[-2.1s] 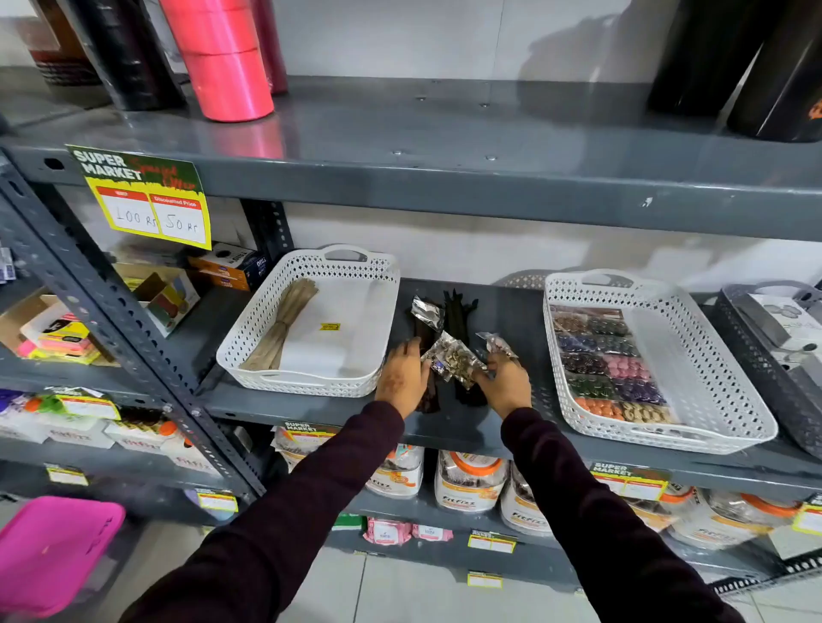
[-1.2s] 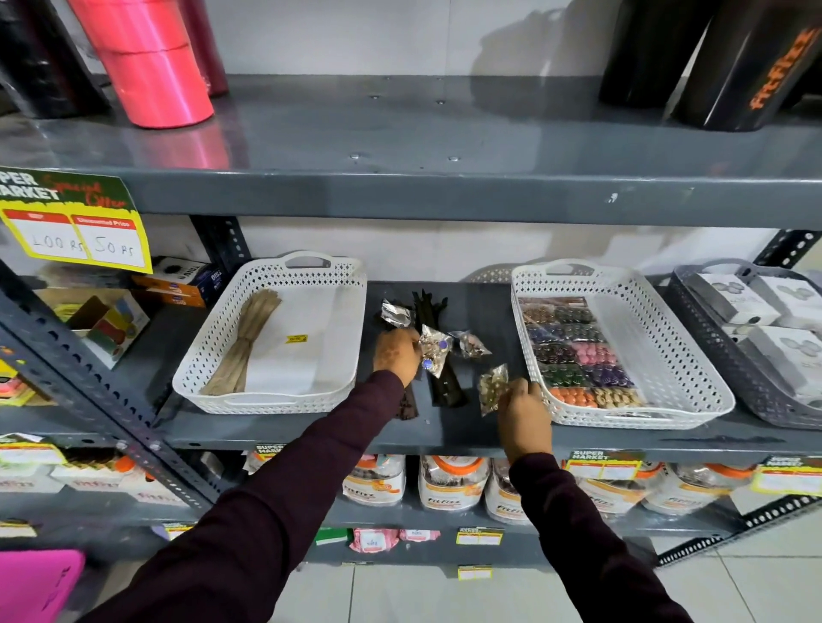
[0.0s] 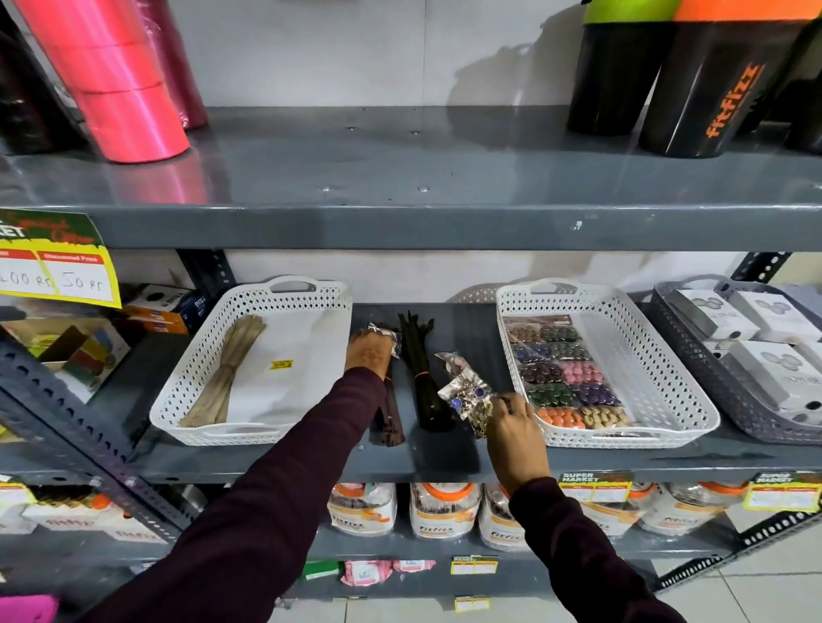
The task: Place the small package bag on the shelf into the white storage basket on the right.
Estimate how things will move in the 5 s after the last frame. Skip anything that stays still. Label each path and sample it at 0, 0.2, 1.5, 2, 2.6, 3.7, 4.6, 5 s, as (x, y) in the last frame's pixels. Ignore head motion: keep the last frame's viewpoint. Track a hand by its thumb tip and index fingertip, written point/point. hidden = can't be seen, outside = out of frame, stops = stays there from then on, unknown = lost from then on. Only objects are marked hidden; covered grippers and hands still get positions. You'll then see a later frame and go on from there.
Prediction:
small clear bag with blue and silver beads: (465, 390) (465, 390) (465, 390) (465, 390) (465, 390) (465, 396) (472, 386) (559, 409)
small shiny bag of silver beads: (384, 337) (391, 342) (455, 348) (469, 347) (451, 363) (471, 361) stops
left hand: (378, 345)/(384, 343) (375, 342)/(379, 345) (443, 351)/(446, 353) (410, 358)/(409, 358) (423, 399)/(428, 371) (437, 468)/(431, 420) (454, 458)/(429, 426) (453, 460)/(430, 432)
right hand: (510, 428)/(496, 411) (506, 422)/(497, 408) (464, 357)/(462, 354) (486, 351)/(485, 354) (471, 365)/(467, 359) (494, 421)/(485, 390) (496, 410)/(477, 385) (560, 415)/(559, 417)

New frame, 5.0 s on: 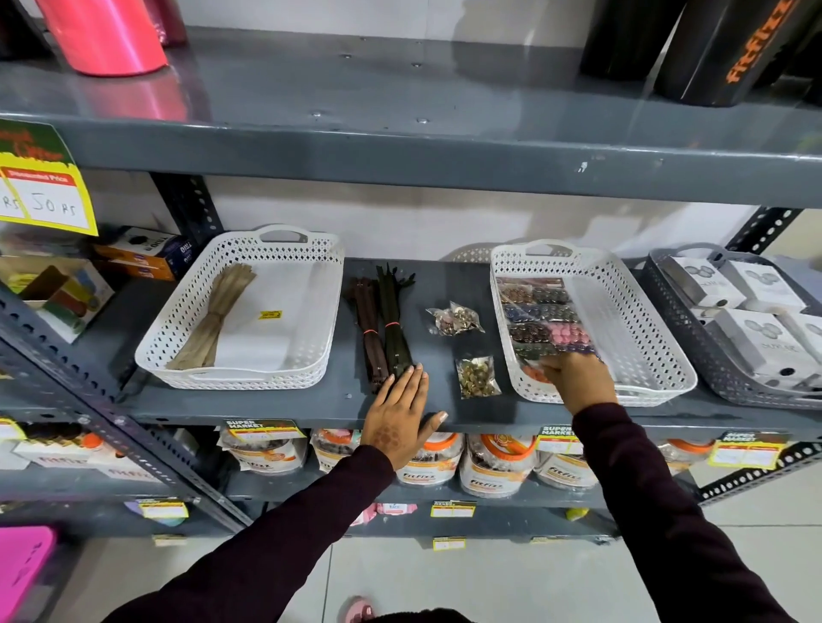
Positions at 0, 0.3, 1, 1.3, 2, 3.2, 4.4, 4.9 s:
small clear bag of gold beads: (477, 376) (477, 376) (480, 361) (513, 365) (588, 374) (588, 374) (588, 374) hidden
small shiny bag of silver beads: (461, 317) (461, 317) (461, 317) (461, 317) (464, 318) (456, 324) (455, 340) (529, 344)
left hand: (439, 411)/(418, 384) (440, 408)/(418, 377) (440, 410)/(422, 370) (460, 411)/(435, 369) stops
right hand: (545, 372)/(544, 374) (535, 351)/(529, 356) (493, 396)/(484, 385) (597, 353)/(591, 357) (489, 318)/(489, 321) (477, 329)/(470, 332) (465, 345)/(466, 345) (548, 340)/(538, 334)

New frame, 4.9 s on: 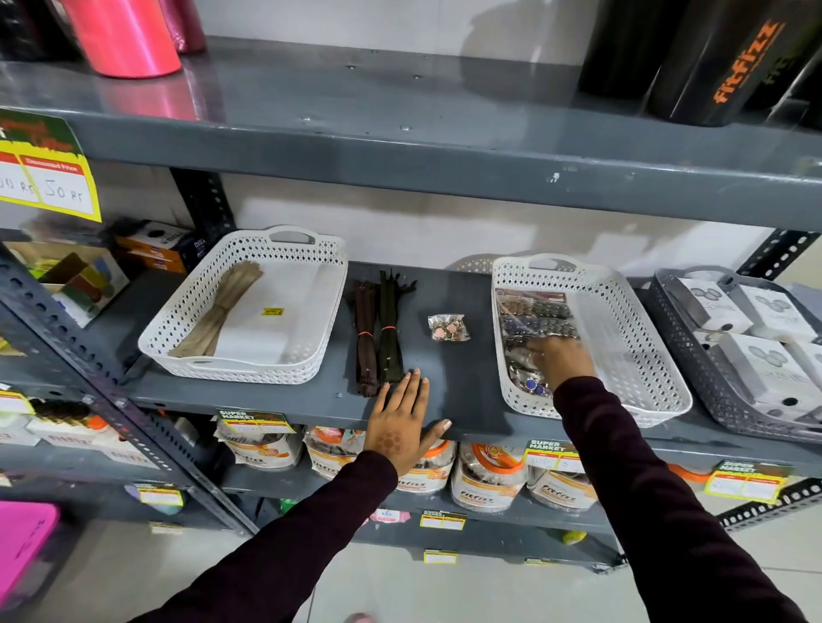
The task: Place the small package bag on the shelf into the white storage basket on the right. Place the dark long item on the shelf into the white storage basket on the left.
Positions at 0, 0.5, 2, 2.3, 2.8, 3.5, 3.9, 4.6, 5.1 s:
small clear bag of pinkish beads: (448, 328) (448, 328) (572, 363) (569, 366) (573, 370) hidden hidden hidden hidden
dark brown zipper bundle: (365, 335) (365, 335) (365, 335) (365, 335) (365, 335) (359, 337) (351, 335) (264, 314) (250, 316)
left hand: (446, 415)/(421, 378) (445, 413)/(421, 378) (444, 418)/(423, 375) (443, 419)/(423, 375) (431, 416)/(406, 376) (256, 383)/(236, 345) (217, 355)/(194, 336) (218, 353)/(191, 329) (214, 352)/(195, 340)
right hand: (542, 353)/(533, 346) (545, 368)/(526, 364) (576, 367)/(574, 362) (590, 371)/(579, 368) (462, 338)/(452, 334) (355, 327)/(376, 323) (352, 314)/(367, 321) (268, 311)/(295, 298) (374, 311)/(398, 303)

